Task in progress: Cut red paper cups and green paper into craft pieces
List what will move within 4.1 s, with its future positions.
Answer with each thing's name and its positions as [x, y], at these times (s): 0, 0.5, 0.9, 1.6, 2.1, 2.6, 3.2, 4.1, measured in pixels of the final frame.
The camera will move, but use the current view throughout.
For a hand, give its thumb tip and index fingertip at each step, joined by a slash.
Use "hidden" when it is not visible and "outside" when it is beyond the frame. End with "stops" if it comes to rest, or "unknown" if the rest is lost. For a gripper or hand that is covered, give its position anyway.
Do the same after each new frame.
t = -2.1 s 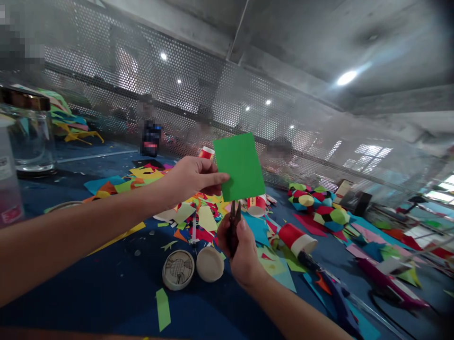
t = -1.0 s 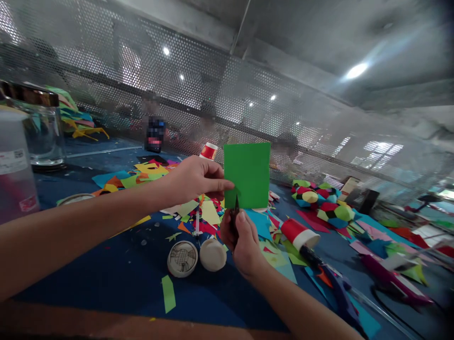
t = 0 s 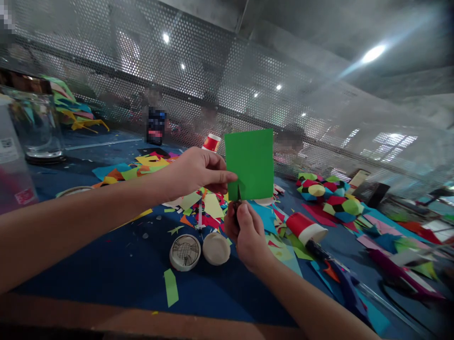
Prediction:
green paper sheet: [250, 165] [250, 164] [251, 163] [257, 165] [251, 165] [253, 174] [255, 176] [258, 178]
left hand: [237, 178]/[224, 183] [237, 177]/[224, 182] [238, 178]/[226, 181] [237, 179]/[231, 190] [233, 178]/[223, 191] [234, 188]/[222, 198] [235, 191]/[227, 202] [235, 186]/[229, 198]
right hand: [239, 202]/[232, 220] [239, 200]/[233, 219] [238, 200]/[235, 219] [240, 199]/[236, 216] [242, 204]/[231, 211] [239, 200]/[234, 217] [241, 199]/[236, 215] [242, 197]/[240, 220]

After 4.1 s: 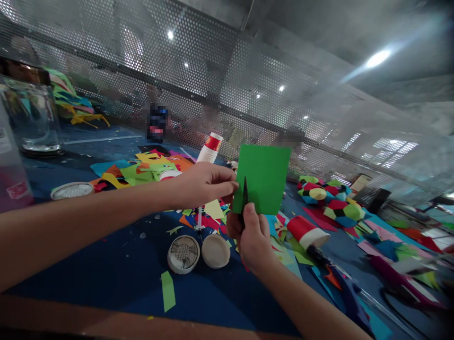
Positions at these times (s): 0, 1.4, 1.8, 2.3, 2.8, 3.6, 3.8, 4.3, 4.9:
green paper sheet: [262, 179] [261, 185] [261, 185] [263, 189] [264, 191] [265, 197] stops
left hand: [237, 187]/[232, 199] [236, 196]/[236, 207] [238, 180]/[233, 189] [235, 187]/[230, 196] [237, 189]/[231, 198] [240, 201]/[234, 207] [238, 201]/[234, 208] [237, 202]/[236, 208] [239, 204]/[238, 212]
right hand: [245, 199]/[241, 223] [244, 199]/[237, 206] [244, 198]/[237, 209] [245, 201]/[237, 207] [244, 201]/[235, 200] [245, 201]/[237, 203] [244, 201]/[237, 200] [245, 200]/[242, 204] [245, 200]/[244, 201]

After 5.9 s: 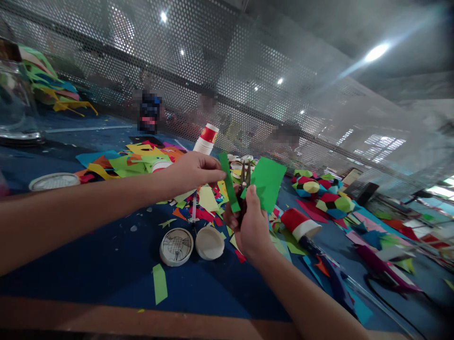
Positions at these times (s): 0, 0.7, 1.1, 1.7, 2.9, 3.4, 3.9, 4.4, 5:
green paper sheet: [267, 183] [240, 226] [240, 226] [240, 226] [240, 226] [240, 226] [240, 226] [240, 208] [207, 205]
dark thread snips: [245, 185] [245, 189] [243, 190] [255, 185] hidden hidden [272, 225] [263, 190] [255, 176]
green paper strip: [229, 182] [220, 171] [219, 177] [227, 171] [140, 272] [137, 277] stops
left hand: [226, 177]/[218, 184] [221, 172]/[217, 177] [220, 176]/[213, 183] [219, 170]/[220, 156] [126, 293]/[132, 278] [135, 223]/[133, 230] unknown
right hand: [249, 180]/[235, 195] [227, 188]/[232, 195] [222, 196]/[228, 196] [241, 187]/[245, 190] unknown

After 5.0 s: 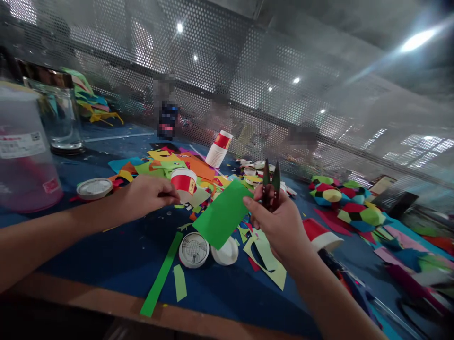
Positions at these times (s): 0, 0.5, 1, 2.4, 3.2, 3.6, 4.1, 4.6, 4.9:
green paper sheet: [223, 214] [206, 231] [206, 233] [193, 188] [194, 187] [194, 187] [191, 187] [193, 190] [195, 192]
dark thread snips: [270, 187] [254, 205] [257, 210] [209, 227] [208, 227] [207, 228] [210, 226] [207, 230] [208, 229]
left hand: [174, 198]/[175, 203] [176, 197]/[184, 199] [192, 239]/[183, 240] [193, 212]/[190, 212] [194, 213]/[186, 215] [194, 212]/[187, 214] [194, 213]/[193, 215] unknown
right hand: [243, 198]/[256, 202] [227, 212]/[240, 216] [225, 212]/[240, 215] [210, 227]/[203, 250] [208, 227]/[196, 245] [206, 228]/[199, 247] [208, 226]/[207, 250] [205, 230]/[204, 252] [206, 229]/[212, 257]

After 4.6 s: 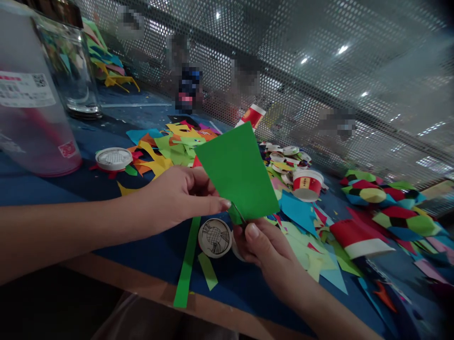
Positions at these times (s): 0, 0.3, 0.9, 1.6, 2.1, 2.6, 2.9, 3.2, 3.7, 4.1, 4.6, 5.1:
green paper sheet: [237, 173] [240, 175] [239, 176] [245, 191] [245, 195] [246, 192] [248, 183] [253, 190] [257, 195] [256, 195] [258, 202] [258, 206]
dark thread snips: [243, 222] [244, 221] [243, 219] [242, 219] [243, 222] [247, 218] [249, 215] [250, 218] [251, 216] [249, 213] [249, 220] [246, 220]
right hand: [243, 222]/[236, 245] [244, 221]/[245, 252] [244, 220]/[253, 255] [241, 221]/[247, 249] [240, 222]/[236, 248] unknown

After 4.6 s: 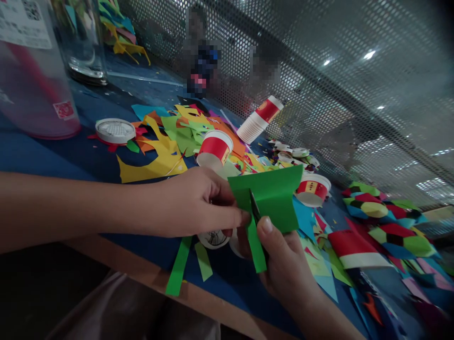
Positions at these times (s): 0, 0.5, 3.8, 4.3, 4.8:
green paper sheet: [270, 198] [269, 203] [281, 197] [281, 197] [278, 201]
left hand: [245, 219]/[236, 237] [246, 222]/[232, 241] [255, 209]/[239, 236] [258, 212]/[237, 239] [260, 220]/[246, 252]
right hand: [254, 211]/[235, 199] [253, 212]/[238, 205] [260, 227]/[238, 217] [262, 222]/[233, 220] unknown

